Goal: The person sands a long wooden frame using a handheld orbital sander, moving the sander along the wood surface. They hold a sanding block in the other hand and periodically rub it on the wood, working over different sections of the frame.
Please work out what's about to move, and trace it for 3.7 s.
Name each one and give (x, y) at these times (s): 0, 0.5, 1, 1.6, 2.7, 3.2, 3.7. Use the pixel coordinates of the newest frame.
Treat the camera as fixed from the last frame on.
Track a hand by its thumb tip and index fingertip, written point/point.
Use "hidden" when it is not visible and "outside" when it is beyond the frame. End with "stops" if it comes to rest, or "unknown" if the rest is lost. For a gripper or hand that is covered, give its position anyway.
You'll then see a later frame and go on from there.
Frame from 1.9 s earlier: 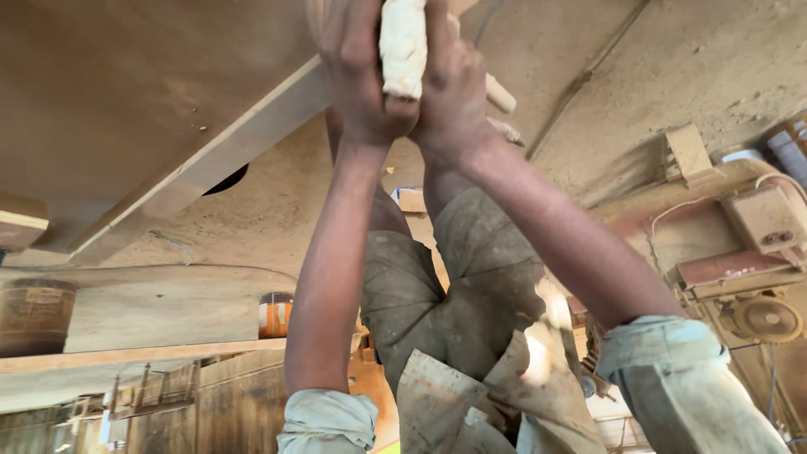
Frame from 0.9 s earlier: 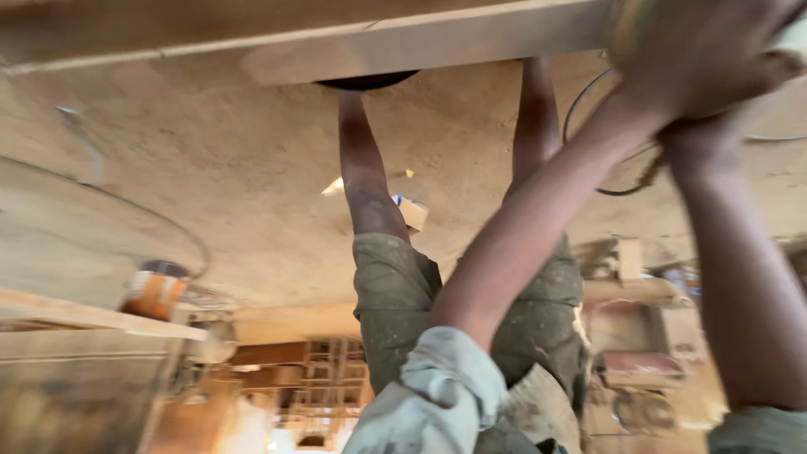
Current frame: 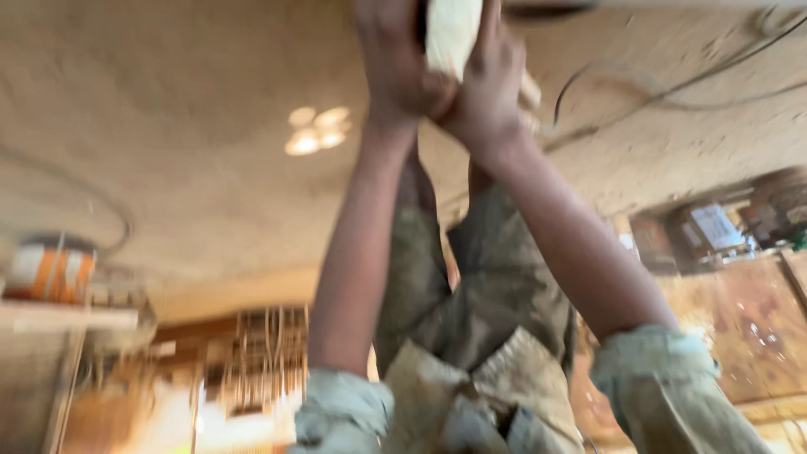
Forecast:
pneumatic orbital sander: (451, 19) (460, 26) outside outside outside outside outside
right hand: (415, 70)/(441, 13) (411, 49)/(428, 34) (601, 33)/(614, 12) (644, 68)/outside (439, 48)/outside (245, 6)/outside outside

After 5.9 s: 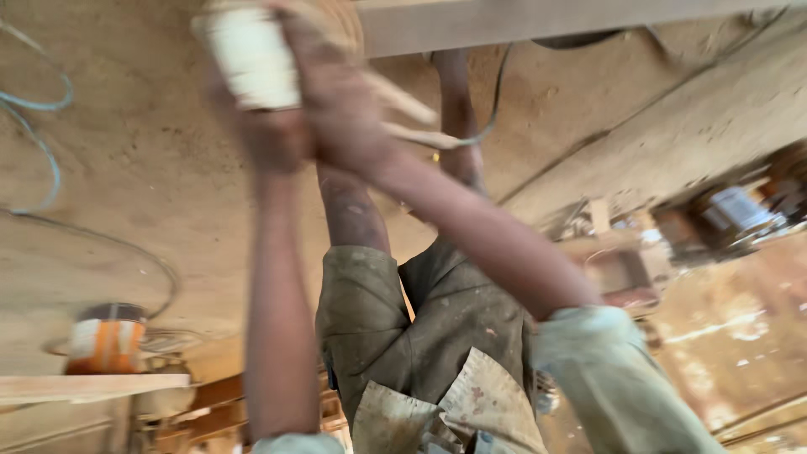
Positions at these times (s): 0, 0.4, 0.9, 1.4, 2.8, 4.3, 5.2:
pneumatic orbital sander: (303, 32) (333, 17) (773, 2) (806, 3) outside hidden outside
left hand: (291, 73)/(272, 21) (295, 33)/outside outside outside outside unknown
right hand: (300, 85)/(297, 32) (295, 69)/outside (683, 53)/(729, 30) (733, 35)/(762, 20) outside unknown

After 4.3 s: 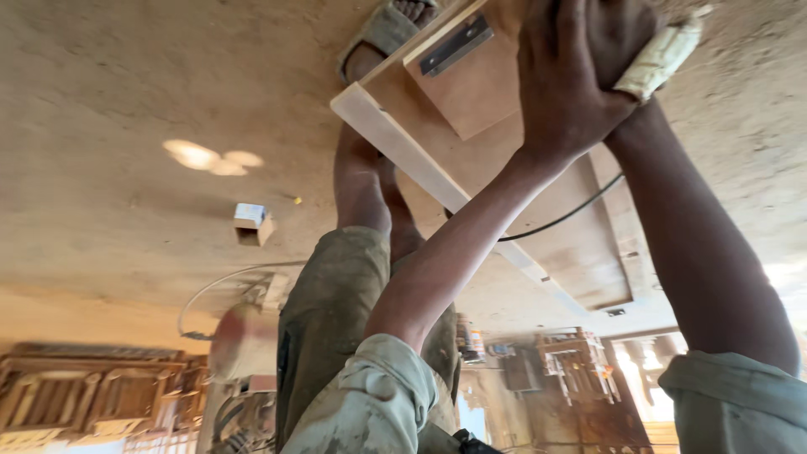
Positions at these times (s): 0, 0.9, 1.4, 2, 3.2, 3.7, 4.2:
pneumatic orbital sander: (580, 25) (550, 87) (496, 101) (473, 104) (455, 113) (492, 102) (485, 121)
left hand: (644, 74)/outside (588, 141)/(553, 66) (525, 154)/(508, 93) (518, 153)/(514, 100) (494, 160)/(495, 124) (518, 135)/(520, 111) (516, 161)/(530, 132)
right hand: (558, 48)/(579, 20) (522, 110)/(530, 84) (474, 131)/(478, 105) (458, 158)/(455, 132) (433, 150)/(461, 115) (475, 113)/(506, 90) (451, 128)/(475, 121)

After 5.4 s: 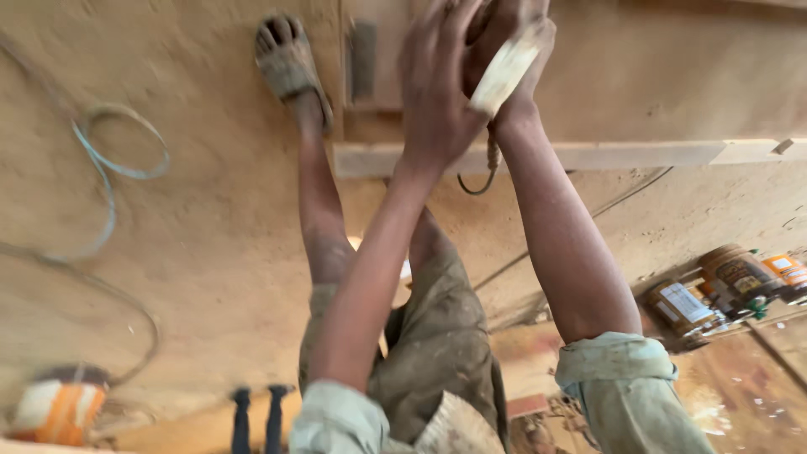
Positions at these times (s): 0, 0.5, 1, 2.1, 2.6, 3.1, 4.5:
pneumatic orbital sander: (485, 25) outside hidden hidden hidden outside (448, 25)
left hand: (502, 72)/(464, 10) (335, 170)/(280, 128) (367, 187)/(327, 144) (368, 177)/(327, 163) (363, 200)/(326, 185) (370, 184)/(342, 173) (356, 190)/(328, 177)
right hand: (459, 10)/(480, 20) outside unknown

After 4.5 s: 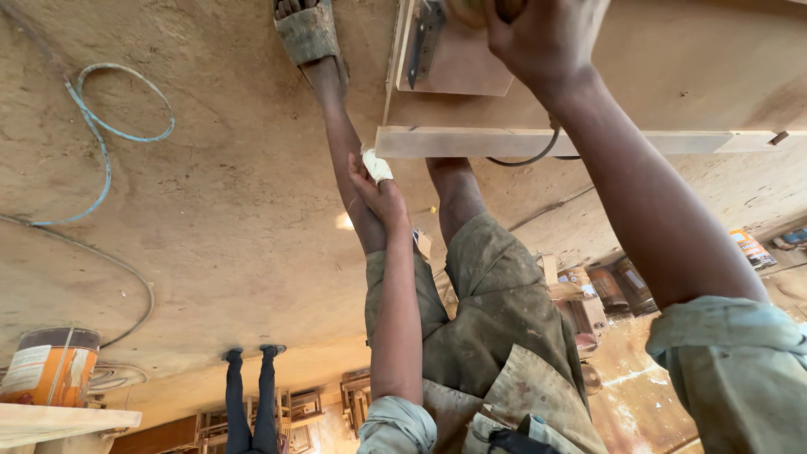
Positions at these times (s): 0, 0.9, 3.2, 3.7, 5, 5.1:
pneumatic orbital sander: (504, 10) (466, 84) (455, 86) (475, 94) (488, 72) (486, 61)
right hand: (494, 1)/(521, 25) (458, 98)/(475, 59) (485, 102)/(448, 92) (494, 104)/(468, 104) (455, 123)/(471, 96) (457, 95)/(480, 68)

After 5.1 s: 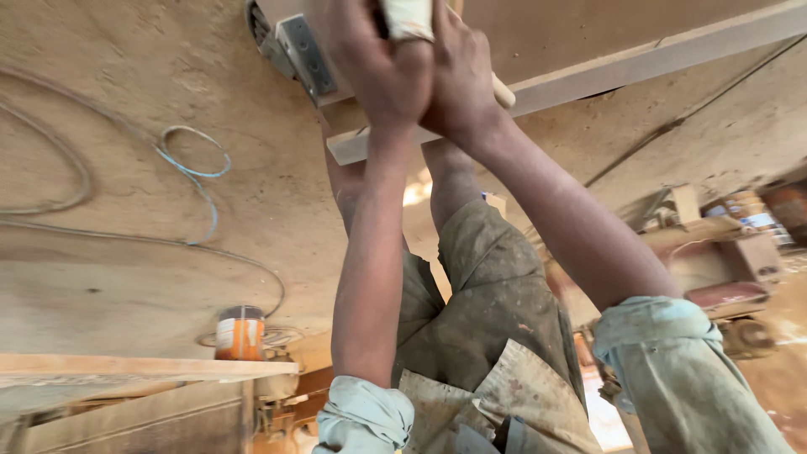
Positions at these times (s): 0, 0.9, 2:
pneumatic orbital sander: (403, 25) outside (465, 103)
left hand: (405, 14)/outside (424, 169)/(389, 134) (304, 288)/(272, 215)
right hand: (398, 70)/(405, 34) outside (496, 99)/(472, 74)

